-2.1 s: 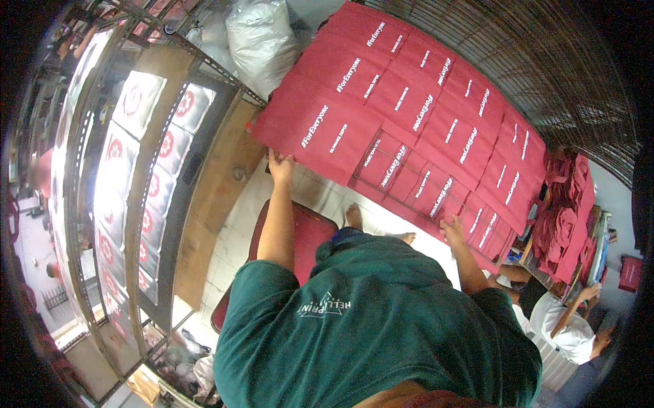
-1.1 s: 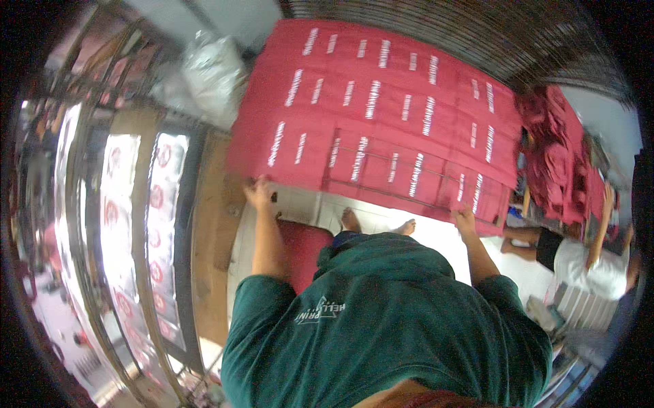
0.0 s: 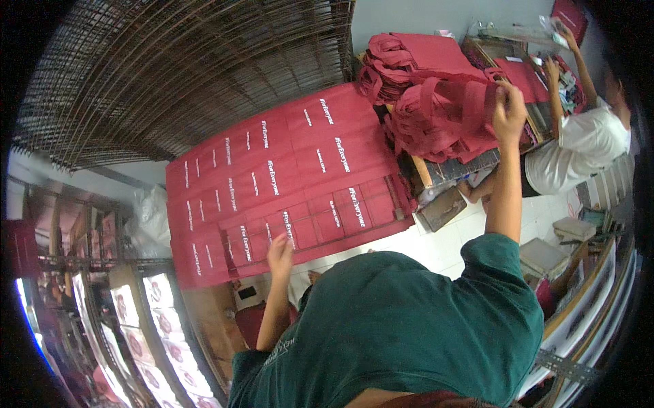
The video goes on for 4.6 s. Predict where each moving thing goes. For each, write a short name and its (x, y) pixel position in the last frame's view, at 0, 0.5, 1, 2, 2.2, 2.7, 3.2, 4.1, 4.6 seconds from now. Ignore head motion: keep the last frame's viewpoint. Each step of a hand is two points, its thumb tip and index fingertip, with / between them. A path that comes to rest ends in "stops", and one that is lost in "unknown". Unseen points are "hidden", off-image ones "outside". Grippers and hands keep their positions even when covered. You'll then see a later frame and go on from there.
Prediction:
red printed tote bag: (478, 114) (463, 167) (344, 173) (248, 241) (245, 242) stops
red printed tote bag: hidden hidden hidden hidden hidden hidden hidden (462, 106) (450, 117)
left hand: (291, 242)/(285, 234) (332, 151)/(381, 146) (283, 214)/(284, 193) (239, 268)/(231, 266) (236, 269)/(224, 266) (237, 271)/(226, 268) (235, 271)/(224, 268) (279, 294)/(268, 292) (347, 247)/(342, 238)
right hand: (500, 90)/(501, 82) (569, 128)/(568, 97) (432, 206)/(421, 192) (320, 215)/(322, 211) (323, 220)/(326, 216) (325, 226)/(330, 219) (334, 229)/(339, 221) (468, 163)/(471, 166) (439, 152)/(435, 137)

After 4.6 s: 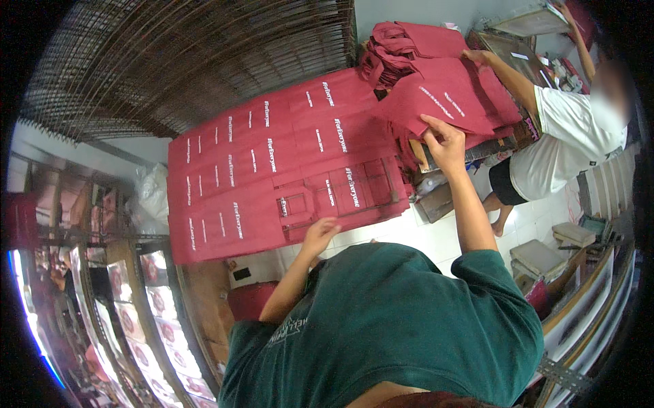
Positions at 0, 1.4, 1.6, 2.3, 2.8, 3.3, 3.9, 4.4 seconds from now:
red printed tote bag: (445, 100) (287, 172) (281, 171) (288, 207) (287, 207) (275, 211) (270, 213) (270, 213)
left hand: (338, 227)/(334, 218) (239, 201)/(244, 194) (246, 223)/(248, 220) (267, 240)/(264, 237) (268, 239)/(260, 234) (261, 245)/(253, 239) (270, 280)/(266, 280) (296, 261)/(297, 263)
right hand: (431, 132)/(427, 117) (372, 134)/(359, 133) (379, 153)/(372, 149) (366, 179)/(371, 174) (390, 182)/(397, 173) (382, 184)/(401, 174) (401, 263)/(412, 255) (393, 230)/(400, 219)

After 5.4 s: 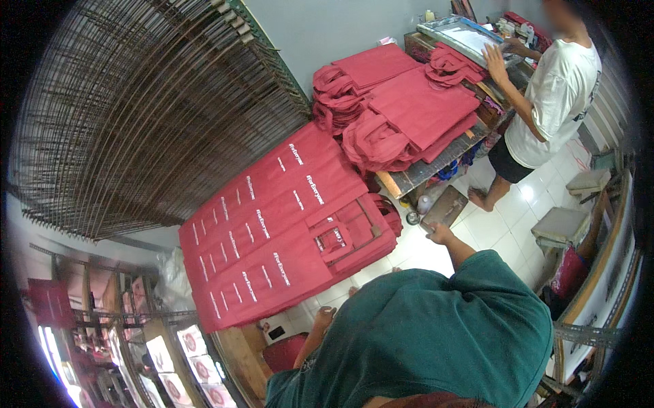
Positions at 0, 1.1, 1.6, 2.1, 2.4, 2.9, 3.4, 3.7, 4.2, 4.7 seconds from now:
red printed tote bag: hidden (417, 98) (315, 187) (321, 181) (356, 190) (300, 205) (340, 234) (341, 235) (340, 234) (331, 237)
wire drying rack shelf: (169, 128) (169, 128) (169, 128) (169, 128) (169, 128) (169, 128) (169, 128) (169, 128) (169, 128) (184, 150)
left hand: (332, 309)/(330, 307) (335, 324)/(333, 323) (299, 241)/(267, 229) (288, 161)/(289, 144) (334, 115)/(335, 105) (273, 259)/(267, 251) (321, 276)/(311, 271) (323, 278)/(313, 272) (317, 275)/(303, 270) (209, 111)/(188, 95)
right hand: (428, 236)/(430, 225) (436, 99)/(439, 99) (387, 163)/(344, 157) (451, 120)/(450, 101) (429, 226)/(409, 259) (384, 208)/(382, 204) (396, 227)/(400, 220) (398, 229)/(402, 221) (398, 226)/(404, 220) (456, 237)/(462, 231)

